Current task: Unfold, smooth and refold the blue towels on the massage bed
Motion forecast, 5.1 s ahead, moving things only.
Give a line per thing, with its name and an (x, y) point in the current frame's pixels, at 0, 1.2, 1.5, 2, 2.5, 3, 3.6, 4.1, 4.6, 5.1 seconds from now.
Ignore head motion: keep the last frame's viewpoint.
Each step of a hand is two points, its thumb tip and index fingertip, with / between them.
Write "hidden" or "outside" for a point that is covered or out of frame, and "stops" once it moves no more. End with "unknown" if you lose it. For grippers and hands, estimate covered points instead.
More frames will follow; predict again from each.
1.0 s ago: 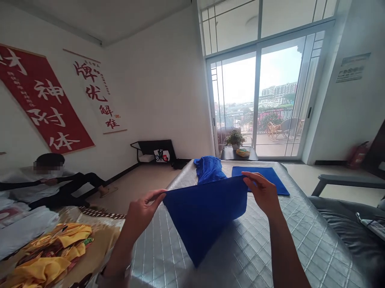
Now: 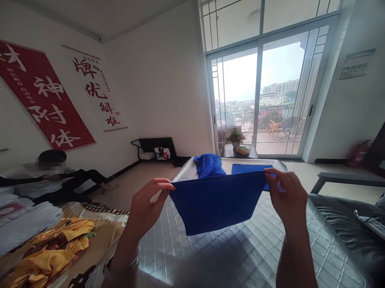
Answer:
blue square towel with white tag: (217, 202) (221, 226) (222, 227) (215, 230) (215, 235) (219, 219) (222, 228) stops
left hand: (171, 187)/(174, 190) (180, 250)/(188, 245) (181, 243)/(186, 241) (168, 233)/(173, 230) (176, 190)/(179, 188) (177, 220)/(181, 223) (183, 243)/(185, 243) (182, 242)/(185, 243) (181, 245)/(183, 245) (180, 246)/(183, 246)
right hand: (268, 174)/(265, 170) (242, 252)/(240, 254) (266, 281)/(264, 278) (276, 285)/(274, 272) (263, 206)/(268, 203) (265, 258)/(264, 252) (265, 282)/(264, 278) (263, 284)/(264, 281) (260, 275)/(264, 279) (247, 263)/(253, 245)

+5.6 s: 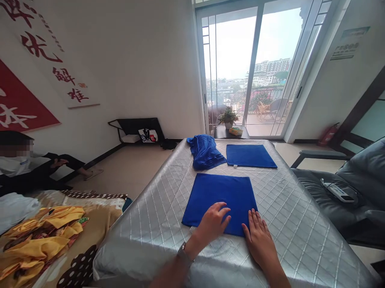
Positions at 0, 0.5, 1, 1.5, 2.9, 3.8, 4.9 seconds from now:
left hand: (229, 217)/(231, 210) (222, 224)/(220, 207) (202, 224)/(197, 209) (199, 227)/(195, 211) (230, 215)/(227, 199) (202, 211)/(195, 198) (201, 209)/(194, 197)
right hand: (244, 227)/(248, 213) (244, 227)/(249, 214) (244, 227)/(249, 213) (246, 227)/(251, 212) (242, 213)/(246, 202) stops

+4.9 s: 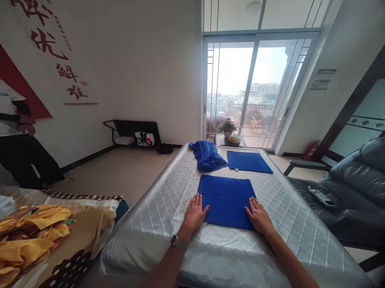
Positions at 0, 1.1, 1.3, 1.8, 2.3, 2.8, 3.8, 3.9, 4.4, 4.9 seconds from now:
left hand: (208, 206)/(201, 195) (245, 198)/(240, 189) (225, 193)/(219, 185) (209, 188)/(201, 182) (209, 188)/(204, 182) (208, 188)/(202, 183) (233, 184)/(227, 178) (225, 182)/(219, 177) (213, 181)/(205, 176) (212, 181)/(204, 176)
right hand: (246, 209)/(250, 199) (244, 195)/(245, 188) (244, 195)/(246, 188) (245, 196)/(247, 188) (242, 188)/(245, 182) stops

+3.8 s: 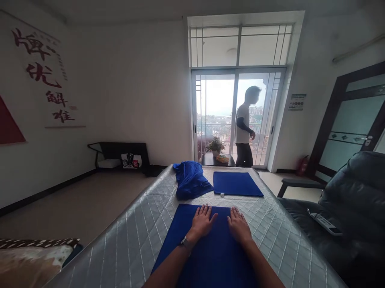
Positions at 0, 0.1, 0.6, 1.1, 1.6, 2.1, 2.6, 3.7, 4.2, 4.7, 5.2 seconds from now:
left hand: (216, 215)/(211, 207) (206, 213)/(201, 205) (192, 212)/(184, 205) (191, 213)/(184, 205) (191, 213)/(184, 204) (188, 212)/(182, 205) (202, 216)/(196, 207) (191, 212)/(185, 205) (190, 213)/(183, 205) (189, 213)/(180, 206) (237, 226)/(233, 215)
right hand: (228, 218)/(231, 208) (229, 218)/(231, 209) (228, 218)/(233, 209) (228, 218)/(233, 209) (227, 218)/(230, 209) (228, 218)/(231, 209) (229, 217)/(232, 208) (230, 217)/(233, 209) (226, 223)/(231, 213) (226, 222)/(231, 213) (228, 226)/(229, 213)

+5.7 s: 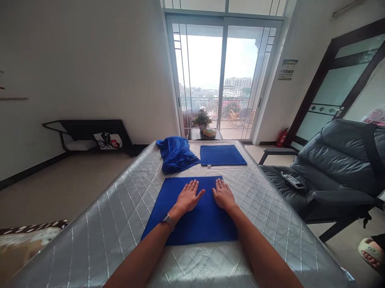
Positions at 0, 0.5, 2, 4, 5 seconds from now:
left hand: (203, 190)/(198, 183) (178, 190)/(170, 183) (223, 203)/(219, 190) (175, 194)/(169, 186) (223, 213)/(223, 198)
right hand: (213, 188)/(216, 181) (213, 189)/(217, 181) (217, 199)/(217, 187) unknown

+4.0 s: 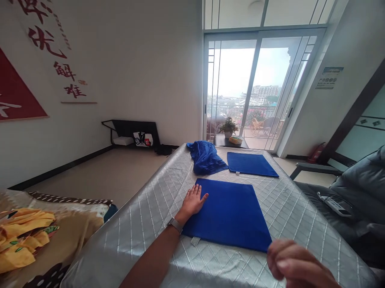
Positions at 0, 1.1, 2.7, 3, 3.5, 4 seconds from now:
left hand: (208, 194)/(201, 186) (260, 223)/(257, 207) (278, 223)/(274, 226) (250, 221)/(247, 207) (207, 221)/(202, 204) (212, 220)/(206, 204)

